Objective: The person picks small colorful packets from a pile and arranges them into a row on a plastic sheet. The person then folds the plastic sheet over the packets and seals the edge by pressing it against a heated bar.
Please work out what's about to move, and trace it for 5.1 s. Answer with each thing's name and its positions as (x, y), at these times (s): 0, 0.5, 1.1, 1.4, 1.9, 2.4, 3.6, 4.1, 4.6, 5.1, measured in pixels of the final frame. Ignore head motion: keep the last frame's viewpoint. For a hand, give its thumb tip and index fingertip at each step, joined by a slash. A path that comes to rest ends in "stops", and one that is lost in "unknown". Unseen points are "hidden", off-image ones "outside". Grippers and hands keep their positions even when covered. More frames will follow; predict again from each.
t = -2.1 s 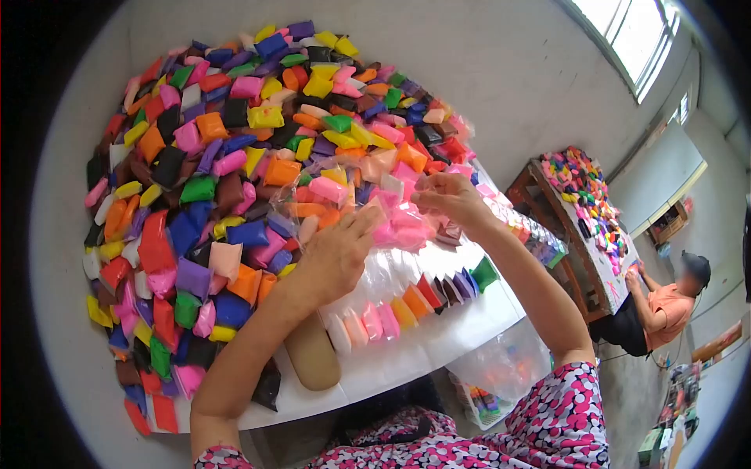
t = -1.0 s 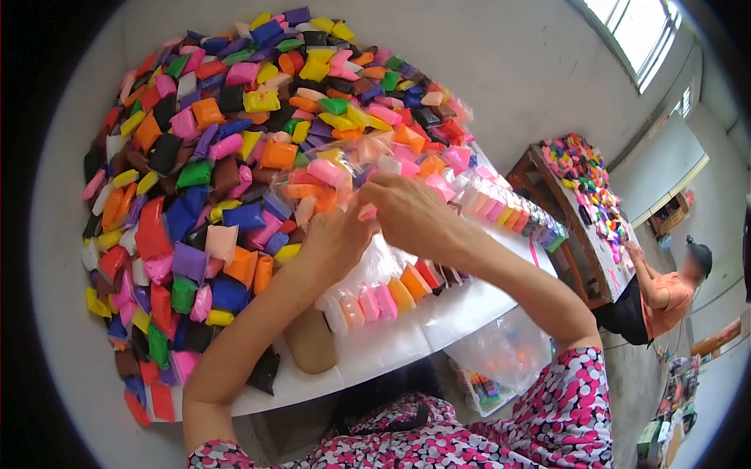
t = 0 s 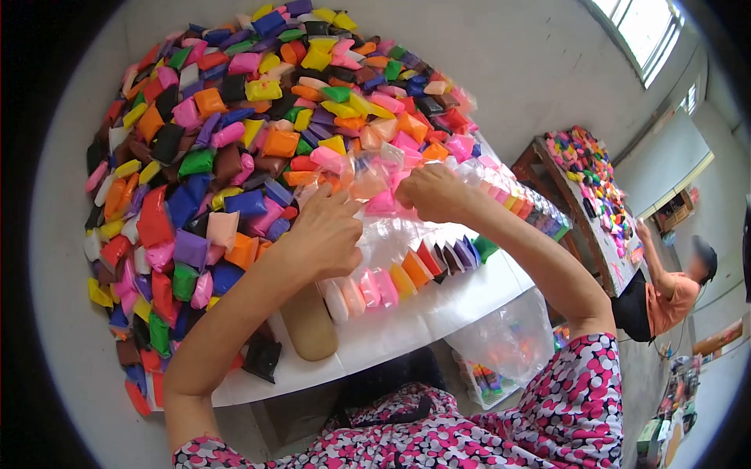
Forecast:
clear plastic bag: (373, 205) (383, 203) (373, 206) (377, 219) (377, 212) (367, 211) (370, 216) (357, 222) (359, 224) (363, 220)
left hand: (351, 243)/(345, 235) (390, 226)/(403, 224) (351, 255)/(364, 238) (348, 253)/(354, 241) (335, 245)/(352, 235) (305, 251)/(310, 249) (324, 252)/(341, 241) (317, 248)/(329, 238) (324, 250)/(331, 240) (327, 246)/(333, 237)
right hand: (423, 203)/(417, 205) (429, 208)/(423, 207) (430, 210)/(423, 208) (423, 222)/(417, 222) (430, 218)/(430, 219) (431, 214)/(434, 216) (439, 220)/(415, 218) (367, 337)/(329, 292) (380, 330)/(368, 253) (356, 323)/(335, 262)

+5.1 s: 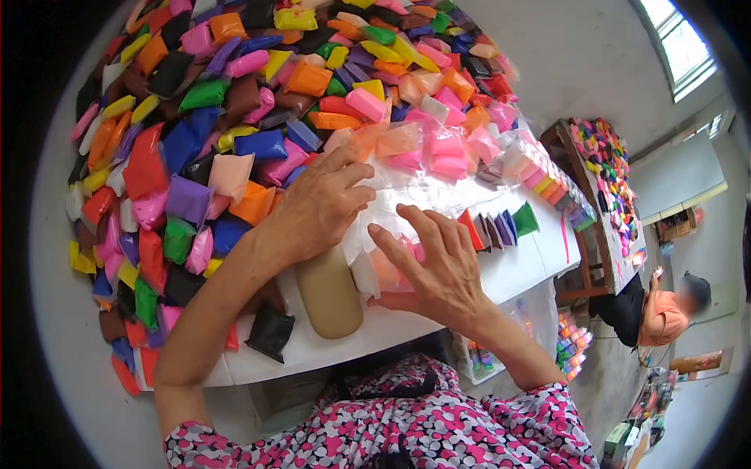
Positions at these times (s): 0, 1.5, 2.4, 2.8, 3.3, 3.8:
bunch of white, pink and yellow packets: (393, 267) (382, 265) (401, 180) (394, 181) (386, 183) (399, 191)
left hand: (358, 206)/(366, 195) (358, 217)/(373, 209) (356, 215)/(369, 206) (355, 212)/(359, 202) (347, 200)/(363, 179) (353, 205)/(361, 187)
right hand: (381, 297)/(372, 228) (371, 289)/(354, 246) (396, 193)/(377, 153) (390, 191)/(373, 152) (372, 209)/(359, 146) (425, 216)/(402, 153)

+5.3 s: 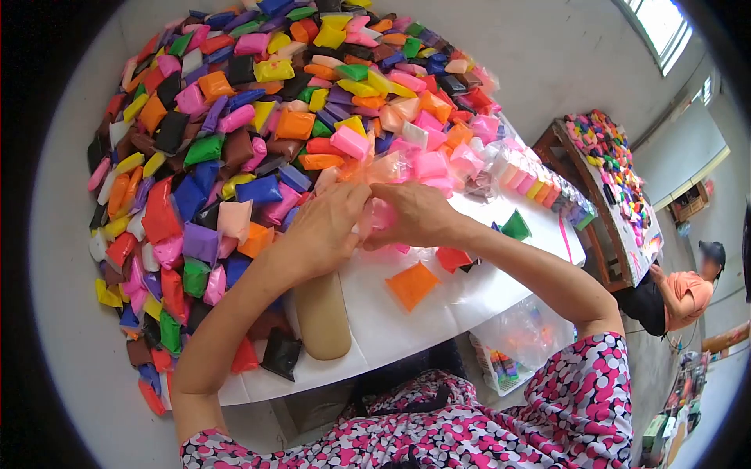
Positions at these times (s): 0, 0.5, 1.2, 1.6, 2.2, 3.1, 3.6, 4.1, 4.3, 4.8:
bunch of white, pink and yellow packets: (380, 218) (382, 228) (395, 230) (389, 226) (390, 226) (390, 225) hidden hidden hidden hidden
orange packet: (412, 285) (412, 285) (412, 285) (412, 285) (412, 285) (412, 285) (412, 285) (407, 284) (411, 289) (426, 216)
left hand: (355, 230)/(363, 202) (356, 247)/(362, 196) (385, 245)/(383, 181) (389, 245)/(383, 196) (401, 241)/(397, 201) (403, 239)/(400, 193) (412, 228)/(419, 210) (410, 234)/(412, 222) (408, 234)/(411, 221) (403, 231)/(414, 170)
right hand: (372, 242)/(368, 199) (375, 244)/(368, 207) (413, 259)/(388, 197) (404, 233)/(392, 184) (413, 223)/(400, 191) (418, 231)/(404, 198) (425, 223)/(403, 159) (414, 304)/(394, 283) (415, 305)/(401, 285) (436, 220)/(421, 189)

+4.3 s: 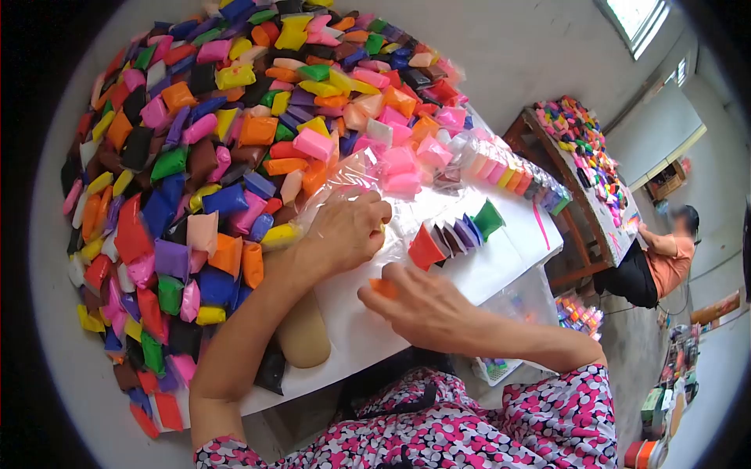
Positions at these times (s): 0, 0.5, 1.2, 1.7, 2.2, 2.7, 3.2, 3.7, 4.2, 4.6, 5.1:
orange packet: (384, 288) (394, 212) (391, 210) (397, 211) (395, 215) stops
bunch of red, dark and purple packets: (446, 239) (446, 239) (446, 239) (446, 239) (443, 247) (443, 243) (441, 245) (436, 255) (425, 182) (424, 199) (415, 203)
left hand: (377, 233)/(379, 219) (372, 230)/(378, 167) (391, 226)/(384, 159) (406, 230)/(402, 174) (408, 229)/(405, 194) (408, 231)/(405, 198) (405, 229)/(402, 197) (404, 232)/(400, 203) (402, 226)/(394, 202) (402, 224)/(387, 199) (397, 224)/(395, 187)
right hand: (390, 305)/(373, 285) (404, 216)/(387, 185) (403, 214)/(400, 199) (425, 190)/(405, 153) (427, 268)/(415, 220) (428, 256)/(425, 230) (435, 260)/(432, 241) (429, 273)/(430, 253) (409, 195)/(426, 174) (419, 213)/(427, 197) (412, 214)/(407, 195)

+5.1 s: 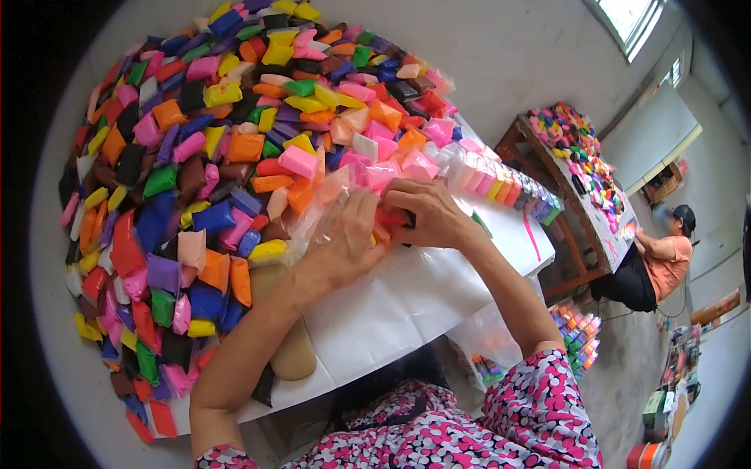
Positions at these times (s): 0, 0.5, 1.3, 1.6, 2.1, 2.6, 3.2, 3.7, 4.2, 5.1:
clear plastic bag: (331, 219) (344, 216) (345, 216) (346, 215) (348, 214) (355, 215) (343, 217) (353, 218) (353, 213) (360, 210)
bunch of red, dark and purple packets: (399, 218) (404, 213) (410, 217) (410, 217) (414, 218) (420, 231) (411, 219) (413, 221) (416, 224) hidden
green packet: (480, 224) (480, 224) (480, 224) (480, 224) (480, 224) (480, 224) (441, 205) (435, 204) (438, 217) (441, 217)
left hand: (380, 240)/(377, 203) (396, 244)/(390, 195) (411, 237)/(407, 180) (409, 239)/(411, 188) (411, 239)/(430, 194) (415, 243)/(429, 224) (410, 239)/(419, 229) (410, 240)/(421, 225) (410, 237)/(420, 196) (434, 228)/(444, 194)
right hand: (395, 229)/(390, 210) (399, 223)/(396, 193) (426, 177)/(405, 175) (436, 231)/(428, 199) (424, 231)/(426, 204) (493, 232)/(508, 215) (440, 205)/(443, 209) (434, 218)/(443, 214) (440, 219)/(448, 206) (446, 220)/(455, 210)

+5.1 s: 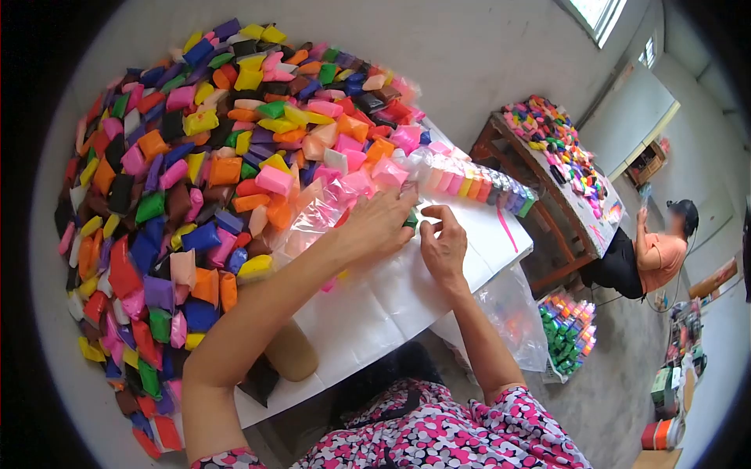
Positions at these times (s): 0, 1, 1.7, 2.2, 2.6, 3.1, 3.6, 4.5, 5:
clear plastic bag: (334, 220) (340, 221) (337, 226) (330, 226) (331, 230) (325, 231) (323, 227) (316, 232) (326, 230)
bunch of white, pink and yellow packets: (327, 279) hidden (319, 265) (314, 256) (313, 257) (311, 258) (316, 252) (310, 254) (316, 255)
green packet: (411, 219) hidden (405, 221) (403, 219) (403, 217) (400, 215) stops
left hand: (404, 230)/(411, 197) (410, 224)/(414, 211) (305, 285)/(279, 216) (302, 286)/(290, 219) (301, 287)/(293, 237) (279, 273)/(280, 236) (277, 264)/(279, 233) (303, 287)/(280, 230) (312, 289)/(292, 225)
right hand: (416, 222)/(425, 211) (430, 209)/(432, 218) (349, 279)/(349, 250) (331, 273)/(333, 242) (337, 271)/(335, 238) (340, 271)/(336, 251) (298, 283)/(308, 277) (310, 286)/(315, 277) (331, 277)/(348, 259)

